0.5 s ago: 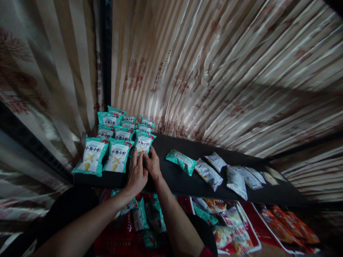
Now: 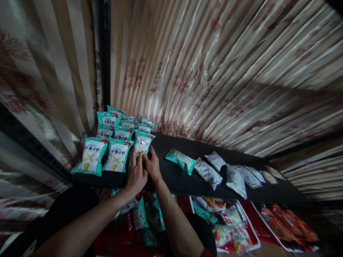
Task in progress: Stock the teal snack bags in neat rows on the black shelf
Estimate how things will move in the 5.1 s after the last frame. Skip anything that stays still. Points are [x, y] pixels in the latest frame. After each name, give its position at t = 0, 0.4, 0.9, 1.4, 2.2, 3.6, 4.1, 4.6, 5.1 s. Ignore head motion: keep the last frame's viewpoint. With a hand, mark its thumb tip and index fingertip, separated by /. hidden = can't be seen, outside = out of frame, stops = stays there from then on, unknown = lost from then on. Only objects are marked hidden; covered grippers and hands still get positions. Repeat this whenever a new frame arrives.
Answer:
teal snack bag: hidden hidden hidden [156, 213] [154, 219] [148, 208] [151, 209] stops
left hand: [141, 169]/[143, 152] [143, 174]/[148, 159] [155, 208]/[162, 212] [149, 236]/[155, 237] [141, 221]/[143, 208] [145, 221]/[140, 200] [147, 220]/[143, 202] [143, 221]/[138, 207] [141, 223]/[140, 207]
right hand: [143, 152]/[147, 144] [153, 160]/[155, 154] [163, 208]/[159, 203] [162, 224]/[163, 209] [164, 222]/[162, 212] [167, 201]/[159, 192] [160, 223]/[155, 209] [156, 223]/[156, 210] [158, 220]/[155, 207]

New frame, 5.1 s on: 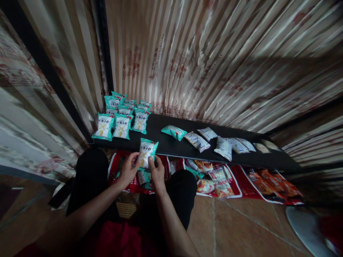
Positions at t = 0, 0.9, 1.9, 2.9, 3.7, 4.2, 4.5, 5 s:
teal snack bag: [146, 154] [145, 147] [144, 135] [140, 129] stops
left hand: [140, 161]/[140, 155] [137, 156]/[138, 147] [135, 148]/[137, 137] [133, 147]/[137, 138] [131, 147]/[135, 140] stops
right hand: [150, 158]/[150, 155] [145, 153]/[146, 149] [144, 140]/[145, 136] [141, 133]/[145, 129] stops

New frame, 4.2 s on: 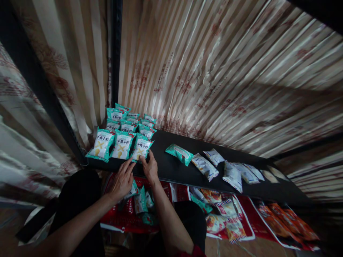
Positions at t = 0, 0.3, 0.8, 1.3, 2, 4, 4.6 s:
left hand: [130, 173]/[137, 163] [131, 173]/[137, 164] [130, 174]/[137, 166] [132, 174]/[138, 165] [135, 195]/[141, 193] unknown
right hand: [142, 156]/[147, 148] [143, 156]/[147, 149] [143, 156]/[149, 149] [144, 151]/[148, 145] [156, 173]/[156, 167] [150, 191]/[153, 183] [133, 191]/[133, 183]

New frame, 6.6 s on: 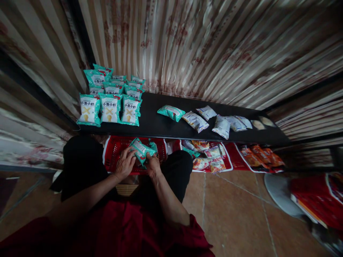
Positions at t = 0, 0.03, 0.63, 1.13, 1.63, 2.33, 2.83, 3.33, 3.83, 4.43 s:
teal snack bag: [141, 151] [142, 151] [138, 152] [137, 151] [136, 152] [140, 154] [137, 159] [132, 154] [139, 151] [142, 153]
left hand: [134, 157]/[137, 151] [134, 157]/[137, 151] [133, 156]/[135, 150] [136, 158]/[134, 150] [135, 157]/[132, 148] [137, 161]/[140, 150] [131, 167]/[140, 154] [124, 165]/[134, 152] [125, 159]/[133, 148] [129, 160]/[135, 149]
right hand: [146, 152]/[148, 151] [146, 152]/[148, 151] [140, 157]/[143, 155] [135, 159]/[139, 157] [134, 161]/[136, 155] [154, 151]/[145, 153] [154, 149]/[144, 155] [145, 154]/[143, 155] [149, 156]/[150, 155] [150, 160]/[152, 157]

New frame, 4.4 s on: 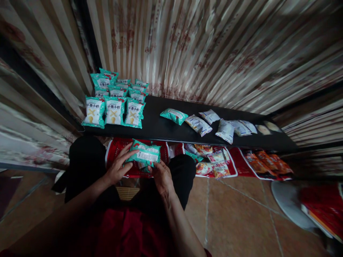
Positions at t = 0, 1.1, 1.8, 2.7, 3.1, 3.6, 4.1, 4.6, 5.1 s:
teal snack bag: [145, 155] [142, 157] [144, 159] [145, 160] [145, 159] [140, 160] [159, 134] [163, 117] [171, 106]
left hand: [131, 162]/[138, 151] [132, 157]/[134, 153] [134, 165]/[140, 154] [138, 161]/[142, 149] [139, 159]/[142, 149] [142, 156]/[142, 147] [150, 137]/[146, 123] [156, 128]/[157, 116] [162, 120]/[163, 109]
right hand: [153, 162]/[155, 160] [152, 157]/[150, 156] [156, 155]/[153, 157] [153, 156]/[147, 163] [158, 151]/[152, 151] [142, 160]/[141, 152] [164, 135]/[159, 133] [168, 116]/[164, 116] [171, 106]/[171, 107]

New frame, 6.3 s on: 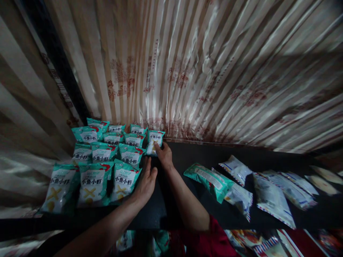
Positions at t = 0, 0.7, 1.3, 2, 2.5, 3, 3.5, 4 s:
teal snack bag: [209, 181] [209, 181] [209, 181] [188, 189] [158, 239] outside outside outside
left hand: [154, 167]/[151, 158] [157, 172]/[154, 163] [159, 176]/[158, 166] [166, 245]/[171, 234] outside outside outside outside
right hand: [156, 142]/[158, 143] [152, 142]/[157, 141] [163, 151]/[168, 142] [189, 202]/[188, 181] outside/[161, 221] outside outside outside

